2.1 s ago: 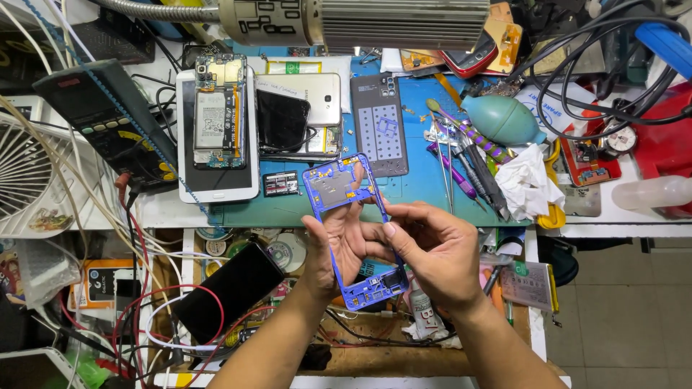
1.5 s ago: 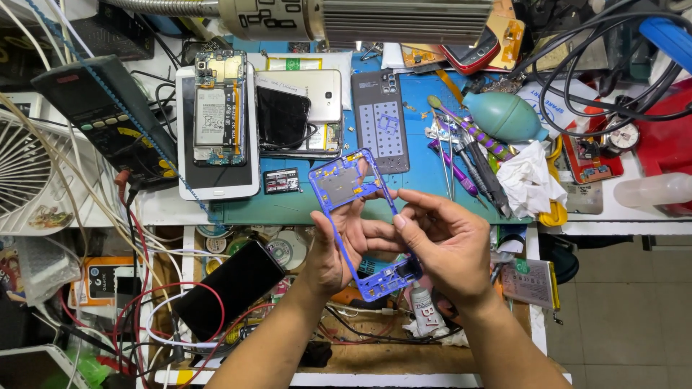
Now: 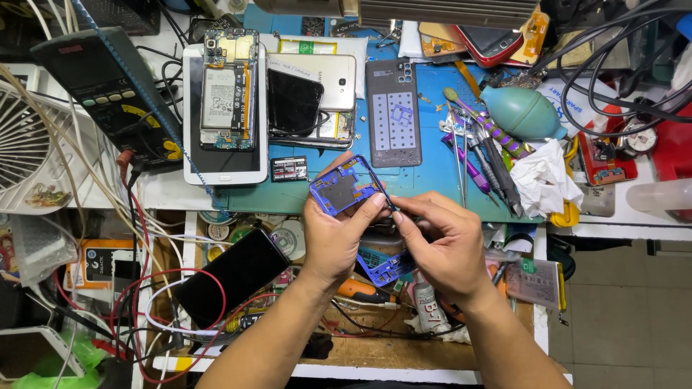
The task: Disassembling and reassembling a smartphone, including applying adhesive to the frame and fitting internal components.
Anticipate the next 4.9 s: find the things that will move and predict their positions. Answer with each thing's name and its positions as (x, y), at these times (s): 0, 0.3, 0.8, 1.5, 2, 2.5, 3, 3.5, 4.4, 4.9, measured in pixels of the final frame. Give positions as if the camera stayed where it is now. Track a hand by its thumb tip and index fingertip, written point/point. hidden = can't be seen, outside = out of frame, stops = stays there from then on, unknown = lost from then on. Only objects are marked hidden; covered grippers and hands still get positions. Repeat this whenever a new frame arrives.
blue phone midframe: (362, 218) (363, 220) (357, 214) (343, 207) (345, 211) (356, 216) (353, 215) stops
metal tweezers: (461, 162) (461, 162) (462, 148) (507, 170) (544, 193) (450, 228) (439, 229) stops
left hand: (381, 195)/(352, 157) (381, 197)/(349, 155) (366, 192)/(330, 158) (346, 183)/(316, 167) (352, 187)/(324, 172) (364, 192)/(333, 171) (361, 190)/(332, 171) (360, 188)/(331, 171) (360, 188)/(327, 171) (359, 188)/(324, 167)
right hand: (397, 213)/(387, 199) (396, 211)/(386, 199) (465, 176)/(465, 166) (505, 169)/(529, 130) (508, 189)/(510, 162) (411, 213)/(417, 197) (409, 215)/(405, 203) (391, 216)/(387, 206) (394, 213)/(389, 202) (395, 212)/(390, 204)

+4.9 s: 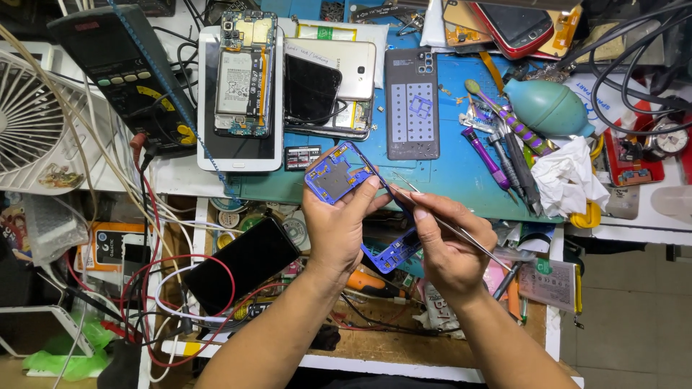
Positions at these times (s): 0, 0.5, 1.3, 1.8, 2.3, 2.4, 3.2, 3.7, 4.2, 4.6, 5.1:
blue phone midframe: (364, 207) (363, 206) (363, 206) (363, 206) (363, 206) (363, 206) (363, 207) (370, 214) (373, 216) (372, 216) (383, 214)
metal tweezers: (453, 226) (451, 225) (451, 224) (451, 224) (450, 224) (451, 224) (451, 225) (429, 216) (427, 221) (427, 221) (441, 220)
left hand: (374, 179)/(339, 156) (374, 178)/(338, 155) (374, 178)/(337, 155) (374, 178)/(337, 155) (374, 177)/(336, 155) (374, 178)/(336, 156) (373, 177)/(336, 155) (383, 183)/(353, 163) (390, 185)/(359, 167) (390, 182)/(359, 167) (394, 189)/(376, 171)
right hand: (412, 205)/(408, 197) (414, 206)/(409, 196) (413, 206)/(411, 195) (416, 206)/(412, 194) (410, 205)/(407, 194) (409, 205)/(407, 193) (416, 208)/(414, 196) (393, 206)/(405, 190) (403, 202)/(398, 198) (405, 198)/(398, 195) (412, 192)/(411, 187)

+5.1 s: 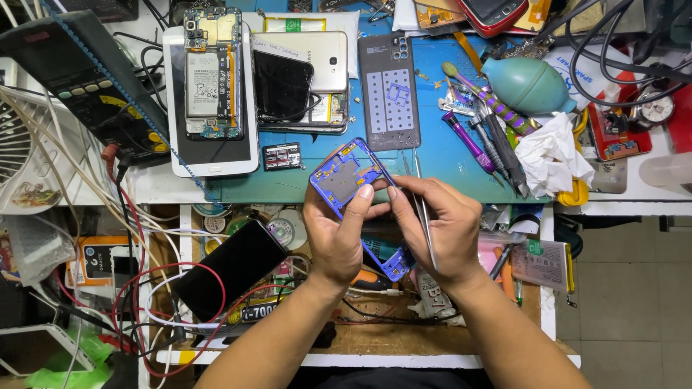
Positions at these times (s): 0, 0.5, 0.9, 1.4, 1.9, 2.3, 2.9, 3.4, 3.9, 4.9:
blue phone midframe: (363, 210) (368, 209) (368, 209) (365, 209) (365, 209) (365, 209) (365, 210) (358, 186) (378, 186) (393, 197)
metal tweezers: (423, 211) (430, 212) (430, 212) (427, 213) (429, 213) (429, 214) (427, 212) (418, 207) (434, 201) (395, 256)
left hand: (372, 183)/(354, 165) (372, 192)/(358, 165) (371, 191)/(357, 164) (372, 188)/(356, 164) (372, 187)/(355, 164) (373, 187)/(356, 164) (371, 188)/(352, 159) (321, 173)/(306, 138) (327, 178)/(298, 137) (383, 229)/(408, 178)
right hand: (392, 185)/(390, 180) (399, 184)/(394, 180) (398, 186)/(395, 181) (396, 185)/(394, 180) (396, 186)/(395, 181) (397, 187)/(394, 183) (398, 187)/(394, 181) (363, 251)/(399, 168) (404, 225)/(412, 167) (387, 253)/(370, 244)

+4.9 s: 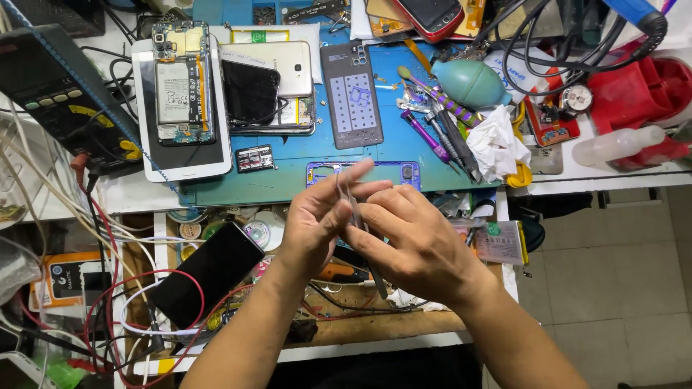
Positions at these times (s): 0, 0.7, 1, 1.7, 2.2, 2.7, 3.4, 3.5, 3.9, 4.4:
metal tweezers: (361, 232) (304, 215) (324, 231) (370, 267) (376, 273) (381, 280) (394, 282) (396, 283) (366, 247) (333, 207)
white glue tube: (405, 278) (405, 278) (401, 257) (456, 252) (437, 261) (441, 268) (458, 271) (459, 268) (630, 228) (386, 166)
small white glue cap: hidden hidden hidden (412, 249) (398, 261) (400, 264) (413, 267) (406, 261) (378, 238) (347, 213)
left hand: (348, 206)/(370, 165) (262, 164)/(289, 169) (366, 236)/(360, 245) (406, 258)/(407, 248) (388, 269)/(394, 250) (399, 275)/(393, 256) (419, 281)/(417, 260) (410, 274)/(417, 270) (372, 244)/(381, 271) (335, 187)/(321, 202)
right hand: (354, 229)/(338, 222) (430, 261)/(430, 259) (393, 289)/(399, 256) (475, 258)/(480, 223) (473, 261)/(428, 242) (469, 274)/(425, 243) (466, 255)/(446, 252) (470, 252)/(446, 254) (658, 229)/(638, 235) (382, 152)/(384, 172)

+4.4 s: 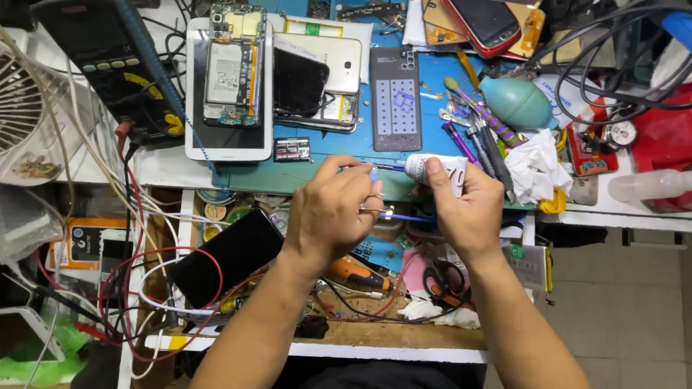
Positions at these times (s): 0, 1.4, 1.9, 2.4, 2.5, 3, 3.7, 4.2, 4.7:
white glue tube: (436, 172) (433, 167) (387, 185) (415, 238) (417, 241) (420, 254) (412, 241) (400, 208) (441, 183)
small white glue cap: (387, 213) hidden (369, 186) (395, 239) (397, 244) (413, 257) (397, 242) (386, 212) (376, 199)
left hand: (379, 186)/(362, 198) (377, 187)/(368, 193) (360, 182)/(391, 207) (392, 236)/(404, 258) (395, 241)/(407, 265) (413, 251)/(417, 274) (395, 236)/(408, 267) (378, 211)/(404, 226) (376, 198)/(403, 209)
right hand: (429, 157)/(426, 177) (429, 162)/(427, 152) (388, 241)/(397, 206) (453, 212)/(441, 211) (444, 226)/(443, 214) (446, 240)/(451, 226) (543, 197)/(531, 214) (396, 268)/(416, 207) (451, 197)/(455, 179)

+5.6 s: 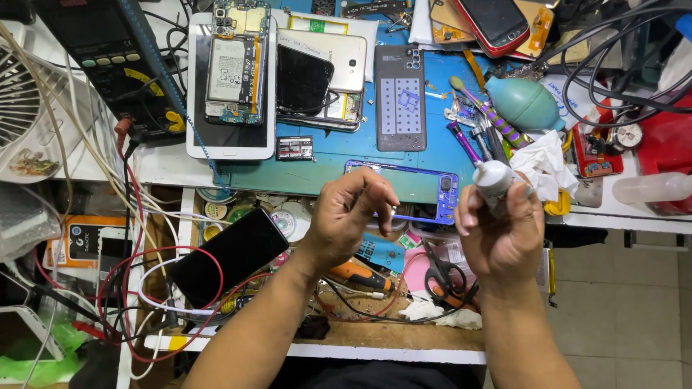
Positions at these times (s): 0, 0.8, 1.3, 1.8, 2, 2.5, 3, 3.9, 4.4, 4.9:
white glue tube: (494, 184) (434, 187) (424, 185) stops
small white glue cap: (390, 211) (340, 163) hidden hidden hidden hidden hidden hidden hidden hidden
left hand: (381, 188)/(398, 207) (327, 149)/(358, 167) (338, 145)/(363, 168) (340, 146)/(366, 167) (342, 145)/(367, 168) (344, 146)/(367, 168) stops
right hand: (522, 185)/(491, 179) (425, 181)/(428, 175) (415, 177)/(417, 174) stops

